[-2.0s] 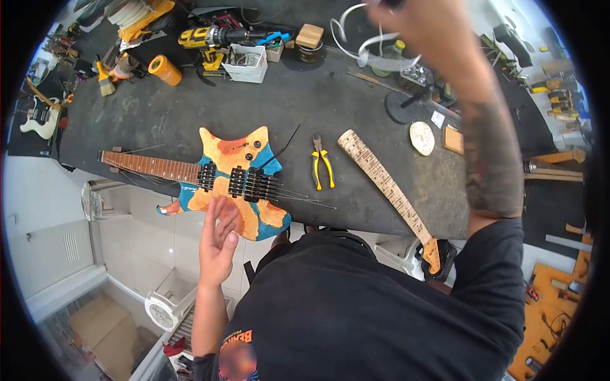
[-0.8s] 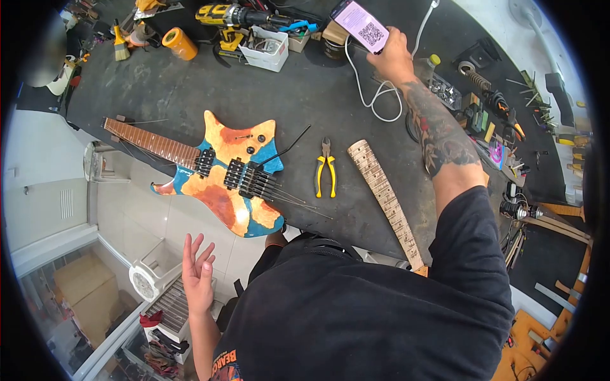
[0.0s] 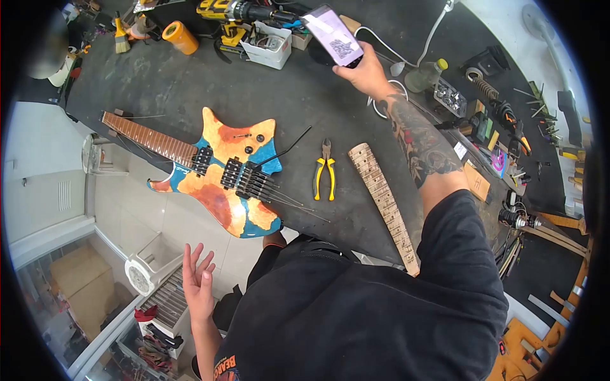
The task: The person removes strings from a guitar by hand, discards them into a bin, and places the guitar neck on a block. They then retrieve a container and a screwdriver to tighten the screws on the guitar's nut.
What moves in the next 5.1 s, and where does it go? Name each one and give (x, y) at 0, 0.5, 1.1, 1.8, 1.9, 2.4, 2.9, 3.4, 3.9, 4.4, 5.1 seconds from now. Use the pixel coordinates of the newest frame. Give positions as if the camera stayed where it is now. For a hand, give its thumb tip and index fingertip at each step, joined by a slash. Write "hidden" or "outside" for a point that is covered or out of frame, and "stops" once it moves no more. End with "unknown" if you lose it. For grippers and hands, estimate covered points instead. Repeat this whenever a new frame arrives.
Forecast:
smartphone with lilac screen: (333, 36) (360, 23) (350, 22) (349, 23) (348, 22) (352, 30) stops
white charging cable: (393, 86) (393, 90) (391, 90) (388, 91) (387, 91) (401, 74) stops
right hand: (335, 68)/(359, 43) (376, 48)/(386, 20) (370, 44)/(376, 12) (372, 45)/(371, 15) (371, 46)/(369, 17) (351, 93)/(349, 63) (288, 225)/(294, 210) (280, 241)/(290, 227) (290, 226)/(299, 209) (289, 222)/(299, 207) (281, 203)/(290, 188)

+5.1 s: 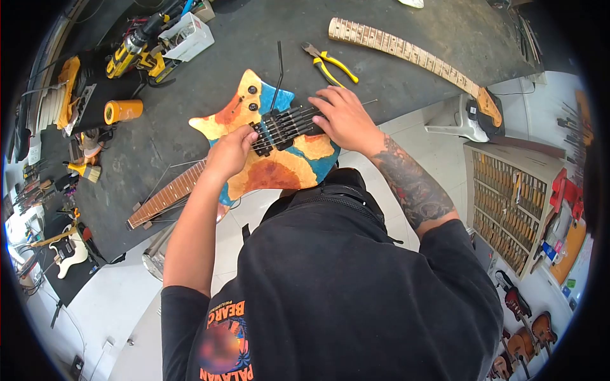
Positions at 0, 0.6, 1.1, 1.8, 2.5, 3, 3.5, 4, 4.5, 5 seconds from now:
bunch of cut guitar strings: (319, 111) (310, 114) (307, 118) (310, 119) (317, 115) (370, 97) (473, 176) (412, 360) (387, 338) (381, 304)
left hand: (255, 135)/(250, 137) (260, 135)/(253, 137) (260, 135)/(255, 137) (261, 133)/(256, 136) (263, 135)/(255, 133) (215, 136)/(200, 119) (411, 208)/(462, 166) (418, 309)/(436, 311) (376, 254)/(386, 243) (379, 260)/(384, 247)
right hand: (319, 117)/(313, 99) (305, 109)/(311, 114) (302, 117)/(311, 122) (306, 121)/(315, 125) (325, 113)/(332, 116) (407, 89)/(412, 95) (496, 196)/(497, 197) (415, 355)/(416, 351) (383, 347)/(381, 347) (379, 303)/(377, 299)

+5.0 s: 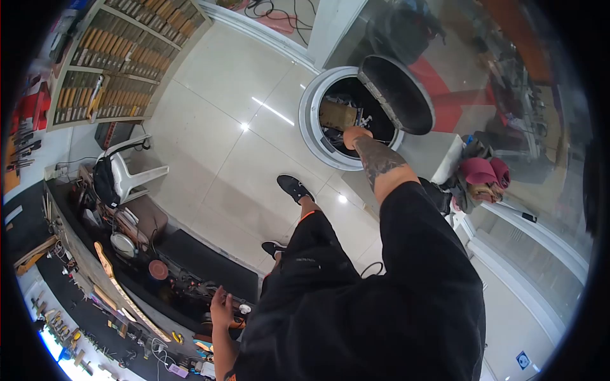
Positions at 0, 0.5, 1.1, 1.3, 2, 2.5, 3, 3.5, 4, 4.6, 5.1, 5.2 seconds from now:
left hand: (229, 295)/(221, 287) (235, 299)/(226, 290) (288, 341)/(280, 338) (318, 345)/(313, 344) (337, 362)/(338, 359) outside outside outside outside outside outside outside
right hand: (353, 141)/(351, 141) (341, 124)/(338, 114) (305, 180)/(299, 175) (254, 267)/(249, 264) (276, 379)/(275, 378) outside outside outside outside outside outside outside

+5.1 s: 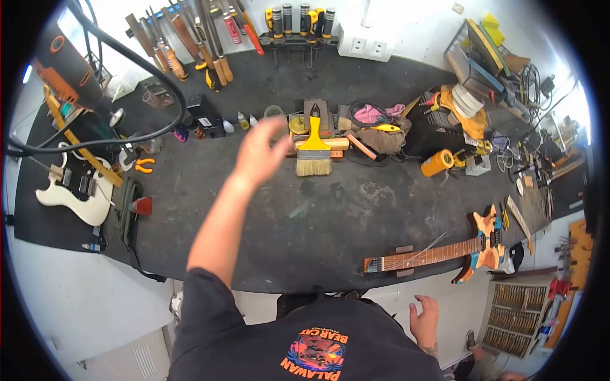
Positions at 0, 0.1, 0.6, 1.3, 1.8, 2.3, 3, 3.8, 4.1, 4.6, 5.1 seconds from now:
black and yellow screwdriver: (270, 22) (270, 22) (270, 22) (276, 22) (277, 20) (277, 15) (406, 306) (455, 323) (467, 316) (471, 312) (444, 318)
left hand: (290, 140)/(285, 123) (277, 85)/(271, 71) (281, 18)/(269, 15) (286, 12)/(265, 3) (283, 10)/(271, 3) (275, 1)/outside (408, 300)/(417, 277) (421, 326)/(417, 326) (438, 324)/(439, 311) unknown
right hand: (414, 307)/(418, 298) (414, 315)/(418, 307) (401, 329)/(406, 324) (402, 322)/(406, 317) (400, 324)/(405, 318) (402, 322)/(406, 316) (405, 316)/(415, 301) (460, 327)/(460, 321) (478, 315)/(472, 312) (481, 309)/(472, 306) (453, 314)/(445, 310)

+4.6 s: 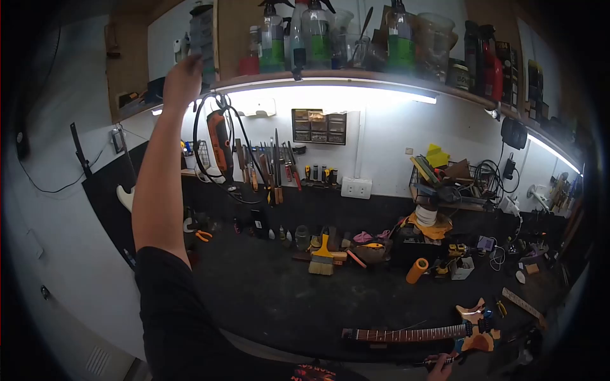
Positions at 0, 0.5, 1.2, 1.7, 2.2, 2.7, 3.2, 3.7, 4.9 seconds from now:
black and yellow screwdriver: (436, 361) (408, 369) (464, 373) outside hidden hidden hidden hidden hidden
small clear plastic container: (201, 71) (202, 69) (464, 360) outside outside outside outside hidden hidden
round green lid: hidden (202, 55) (472, 361) outside hidden hidden hidden outside outside
left hand: (207, 64)/(203, 59) (203, 61)/(199, 54) (454, 378)/(488, 338) outside outside outside unknown
right hand: (444, 355)/(435, 356) (414, 362)/(408, 362) (462, 371)/(486, 359) outside unknown

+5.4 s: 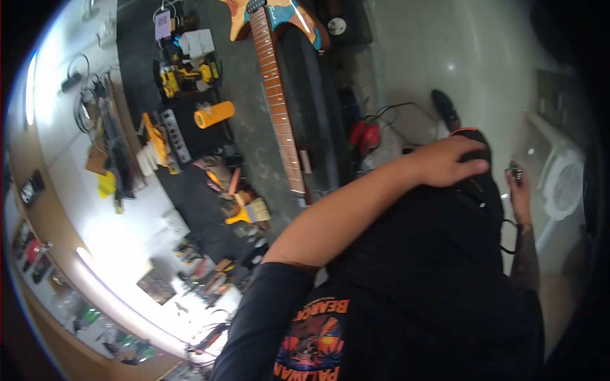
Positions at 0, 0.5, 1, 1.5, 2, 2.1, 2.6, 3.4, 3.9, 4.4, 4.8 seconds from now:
black and yellow screwdriver: (516, 174) (345, 174) (267, 238) (267, 230) (283, 223) (298, 218) (376, 117) (267, 227) (271, 226) stops
round green lid: (458, 181) (331, 175) (298, 222) (299, 209) (227, 127) (224, 96) (224, 32) hidden hidden hidden hidden
left hand: (481, 169)/(478, 146) (330, 183)/(354, 158) (298, 219)/(299, 213) (305, 210)/(292, 203) (237, 129)/(216, 123) (233, 98)/(213, 93) (223, 28)/(192, 23) (287, 204)/(271, 192) (304, 200)/(286, 195) stops
right hand: (509, 171)/(511, 161) (352, 192)/(314, 162) (275, 249)/(267, 234) (271, 236)/(264, 227) (286, 228)/(282, 221) (300, 222)/(297, 214) (381, 120)/(385, 102) (275, 232)/(260, 222) (276, 228)/(266, 223) (279, 226)/(268, 221) (277, 223)/(267, 218)

